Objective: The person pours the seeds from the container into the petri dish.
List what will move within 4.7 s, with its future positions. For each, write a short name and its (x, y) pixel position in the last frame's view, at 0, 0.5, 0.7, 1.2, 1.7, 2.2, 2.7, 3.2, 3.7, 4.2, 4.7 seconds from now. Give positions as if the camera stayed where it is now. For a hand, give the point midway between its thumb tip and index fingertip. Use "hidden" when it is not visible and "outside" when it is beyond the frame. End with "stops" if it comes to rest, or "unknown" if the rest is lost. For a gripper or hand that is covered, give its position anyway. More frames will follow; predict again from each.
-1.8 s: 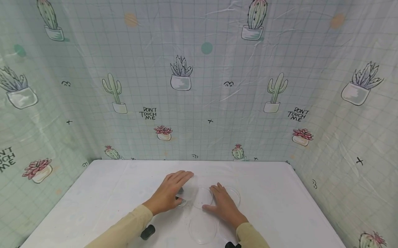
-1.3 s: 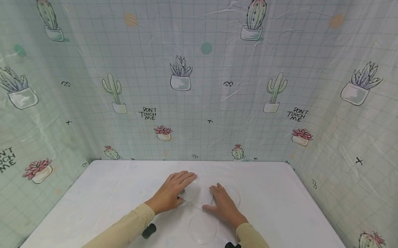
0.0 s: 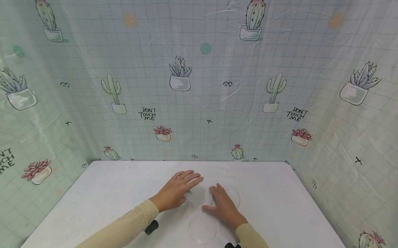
translucent plastic seed container: (193, 189) (195, 189) (195, 189) (195, 189) (194, 188) (192, 187) (189, 186) (185, 185) (179, 183) (172, 182) (167, 182)
left hand: (192, 188) (194, 188) (194, 188) (194, 187) (192, 187) (190, 186) (186, 186) (180, 184) (174, 184) (168, 183) (162, 183)

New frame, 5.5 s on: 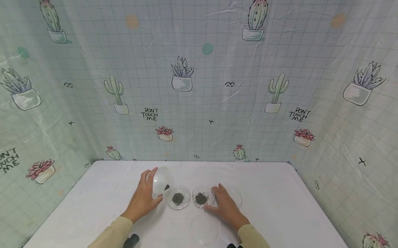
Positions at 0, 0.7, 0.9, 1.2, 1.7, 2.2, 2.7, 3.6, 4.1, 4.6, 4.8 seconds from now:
translucent plastic seed container: (162, 181) (160, 183) (159, 182) (158, 184) (156, 186) stops
left hand: (158, 183) (156, 184) (155, 184) (153, 185) (153, 186) (158, 182) (163, 183) (175, 190) (179, 195) (183, 202) (185, 205)

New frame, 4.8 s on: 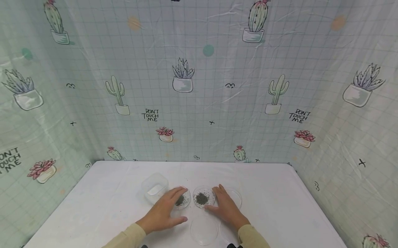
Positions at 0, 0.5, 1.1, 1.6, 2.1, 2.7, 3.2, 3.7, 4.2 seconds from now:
clear round petri dish lid: (205, 229) (205, 229) (205, 229) (205, 229) (205, 229) (205, 229) (203, 229) (198, 227) (196, 222)
left hand: (186, 205) (191, 213) (193, 223) (196, 228) (200, 232) (205, 236) (206, 235) (202, 231) (200, 224)

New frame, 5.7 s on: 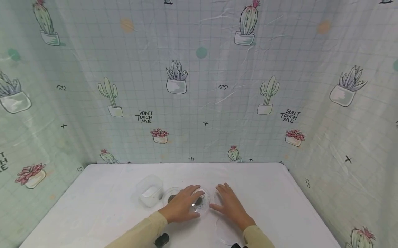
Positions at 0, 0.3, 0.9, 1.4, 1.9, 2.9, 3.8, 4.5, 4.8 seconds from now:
left hand: (201, 204) (203, 202) (203, 202) (203, 200) (203, 200) (201, 198) (193, 197) (184, 193) (180, 191)
right hand: (212, 197) (214, 197) (218, 197) (222, 198) (226, 200) (227, 201) unknown

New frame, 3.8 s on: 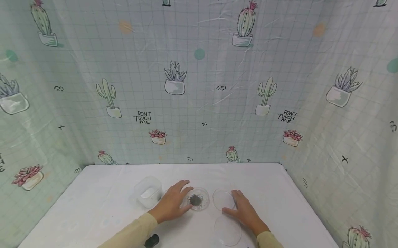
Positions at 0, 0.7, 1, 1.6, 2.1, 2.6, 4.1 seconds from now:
left hand: (191, 198) (183, 194) (178, 191) (169, 189) (163, 189) (159, 190) (146, 189)

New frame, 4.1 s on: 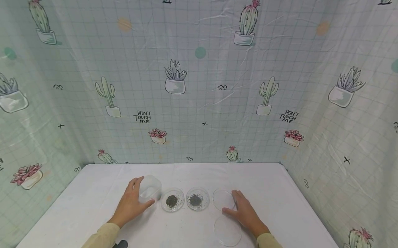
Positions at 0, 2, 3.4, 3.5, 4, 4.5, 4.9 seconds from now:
translucent plastic seed container: (149, 190) (155, 185) (175, 182) (176, 182) (184, 183) (191, 184) (198, 185)
left hand: (146, 189) (150, 184) (172, 182) (174, 182) (180, 183) (187, 184) (193, 184)

